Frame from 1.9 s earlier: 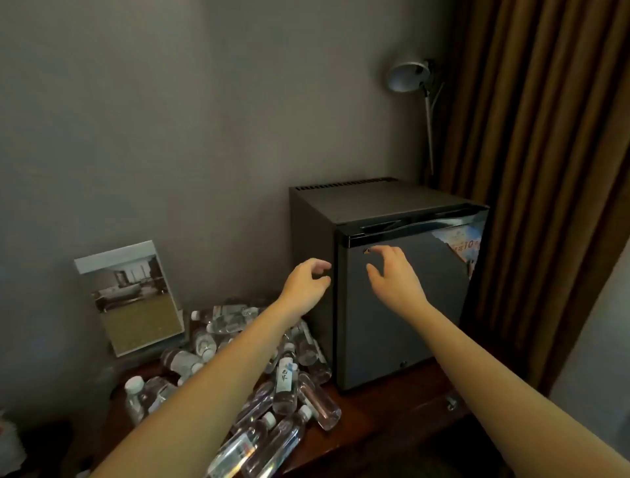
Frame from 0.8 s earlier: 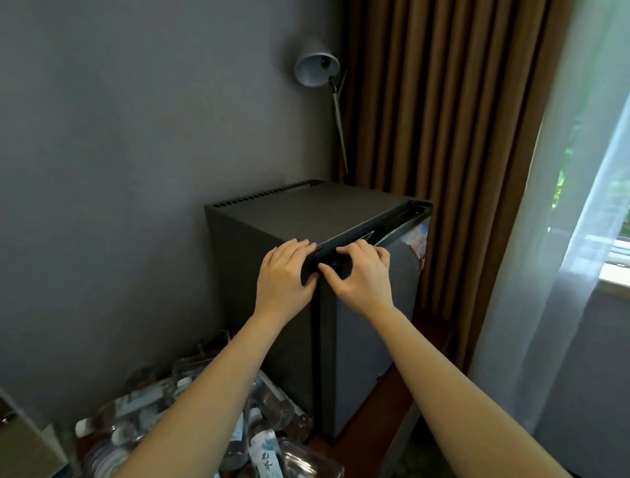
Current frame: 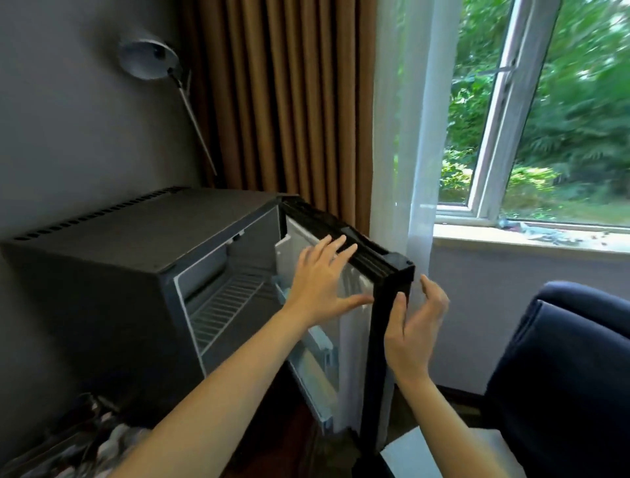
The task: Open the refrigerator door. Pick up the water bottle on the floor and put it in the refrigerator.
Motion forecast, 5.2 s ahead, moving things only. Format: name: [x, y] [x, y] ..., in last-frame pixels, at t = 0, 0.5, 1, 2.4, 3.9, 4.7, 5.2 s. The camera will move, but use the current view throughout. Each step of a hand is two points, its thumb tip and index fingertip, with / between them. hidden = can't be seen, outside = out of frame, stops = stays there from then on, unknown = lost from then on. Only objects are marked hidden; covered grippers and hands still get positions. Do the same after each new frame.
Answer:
mini fridge door: [340, 325] [371, 285] [371, 260] hidden hidden hidden hidden
clear water bottle with white cap: hidden hidden hidden outside [266, 468] outside outside
left hand: [373, 294]/[353, 239] [345, 247]/[338, 214] [327, 257]/[323, 233] outside outside outside outside
right hand: [400, 293]/[417, 279] [417, 256]/[464, 250] [404, 225]/[422, 219] outside/[236, 469] [262, 468]/[244, 459] outside outside/[223, 462]

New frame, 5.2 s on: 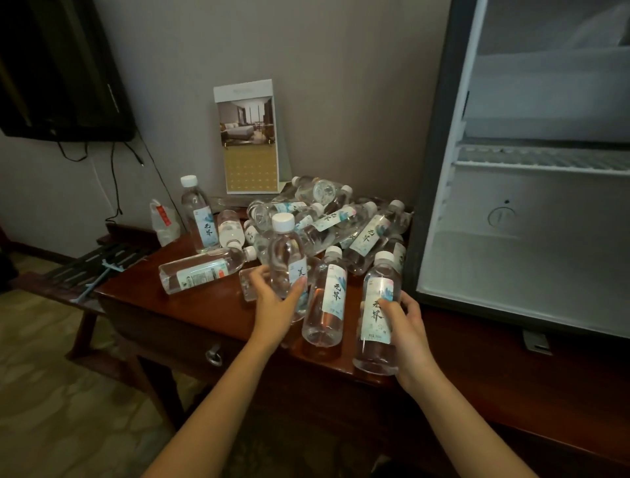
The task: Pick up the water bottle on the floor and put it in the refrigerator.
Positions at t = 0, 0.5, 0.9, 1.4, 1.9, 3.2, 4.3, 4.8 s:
clear water bottle with white cap: [379, 315] [430, 306] outside outside outside hidden hidden hidden
clear water bottle with white cap: [254, 340] [254, 340] [254, 340] [254, 340] [254, 340] [254, 340] [254, 340] outside
left hand: [304, 279]/[275, 265] [370, 248]/[361, 227] [598, 228]/[597, 206] outside outside [256, 181]/[264, 163] outside unknown
right hand: [378, 299]/[392, 286] [417, 299]/[433, 272] [620, 218]/outside outside outside [363, 230]/[344, 222] outside outside

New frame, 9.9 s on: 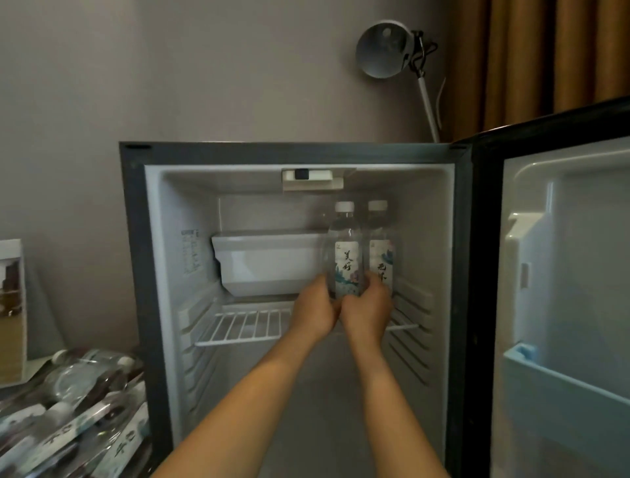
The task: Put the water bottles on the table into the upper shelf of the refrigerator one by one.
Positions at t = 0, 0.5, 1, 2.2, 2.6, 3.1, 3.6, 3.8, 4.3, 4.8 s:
clear water bottle with white cap: outside outside outside [199, 321] [303, 255] [311, 257] stops
left hand: [342, 295]/[340, 283] [39, 391]/[50, 370] outside [234, 405]/[128, 320] [321, 311]/[273, 242] [328, 298]/[293, 244] [317, 304]/[288, 253] [285, 315]/[279, 280] outside outside
right hand: [353, 296]/[358, 273] [135, 404]/[116, 389] outside [210, 387]/[224, 314] [307, 299]/[318, 257] [331, 307]/[316, 276] [330, 308]/[318, 285] [313, 306]/[305, 292] outside outside

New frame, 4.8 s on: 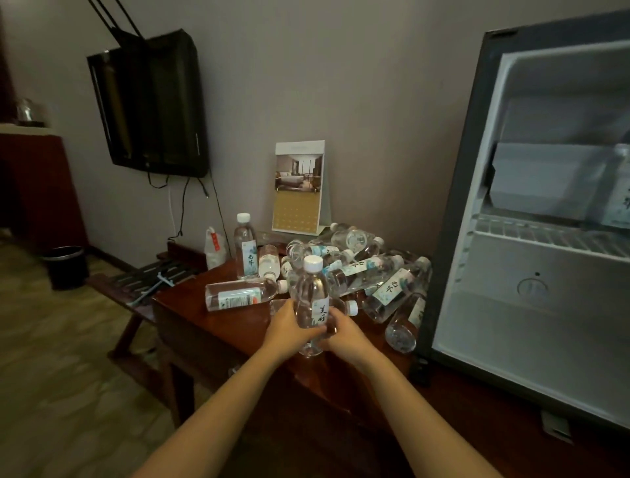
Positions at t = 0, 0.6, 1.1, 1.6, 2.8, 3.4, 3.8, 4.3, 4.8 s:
clear water bottle with white cap: [313, 304] [341, 319] [419, 272] [603, 158] [577, 170] [581, 166] stops
clear water bottle with white cap: [333, 310] [333, 310] [333, 310] [333, 310] [333, 310] [333, 310] [333, 310] [319, 311] [322, 322]
left hand: [328, 329]/[309, 307] [354, 345]/[349, 320] [431, 301]/[421, 276] [615, 202]/[597, 172] [592, 191]/[558, 179] [489, 180]/[509, 168] [335, 267]/[337, 260] [315, 327]/[308, 298] [311, 343]/[306, 306]
right hand: [321, 347]/[313, 313] [335, 355]/[341, 325] [405, 319]/[414, 290] [565, 217]/[575, 196] [584, 204]/[584, 210] [491, 239]/[489, 235] [371, 308]/[366, 307] [346, 331]/[356, 318] [343, 333]/[356, 316]

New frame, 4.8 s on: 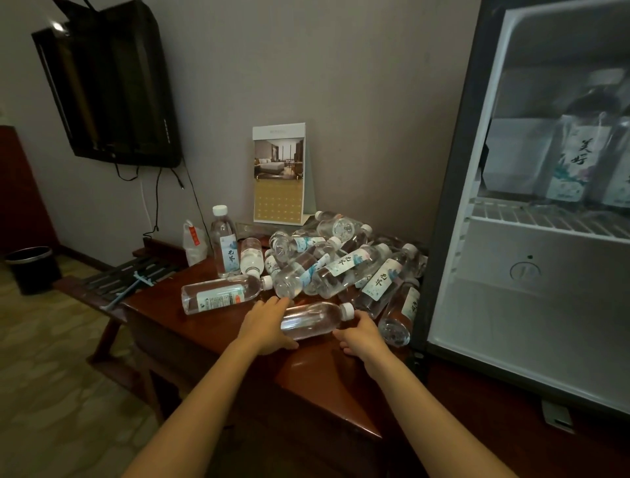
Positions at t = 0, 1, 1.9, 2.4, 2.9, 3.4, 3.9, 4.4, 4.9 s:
clear water bottle with white cap: [310, 320] [320, 330] [361, 333] [483, 243] [595, 138] [547, 139] [532, 141] stops
left hand: [299, 343]/[293, 303] [311, 359]/[306, 313] [362, 358]/[359, 326] [475, 287]/[465, 249] [591, 179]/[559, 136] [535, 185]/[508, 160] [517, 182]/[503, 165] [529, 197]/[522, 176] [355, 280]/[353, 277]
right hand: [333, 331]/[346, 310] [346, 304]/[353, 311] [361, 291]/[369, 284] [471, 257]/[475, 214] [584, 162]/[600, 136] [563, 182]/[555, 161] [546, 195]/[540, 167] [570, 180]/[560, 159] [406, 319]/[398, 325]

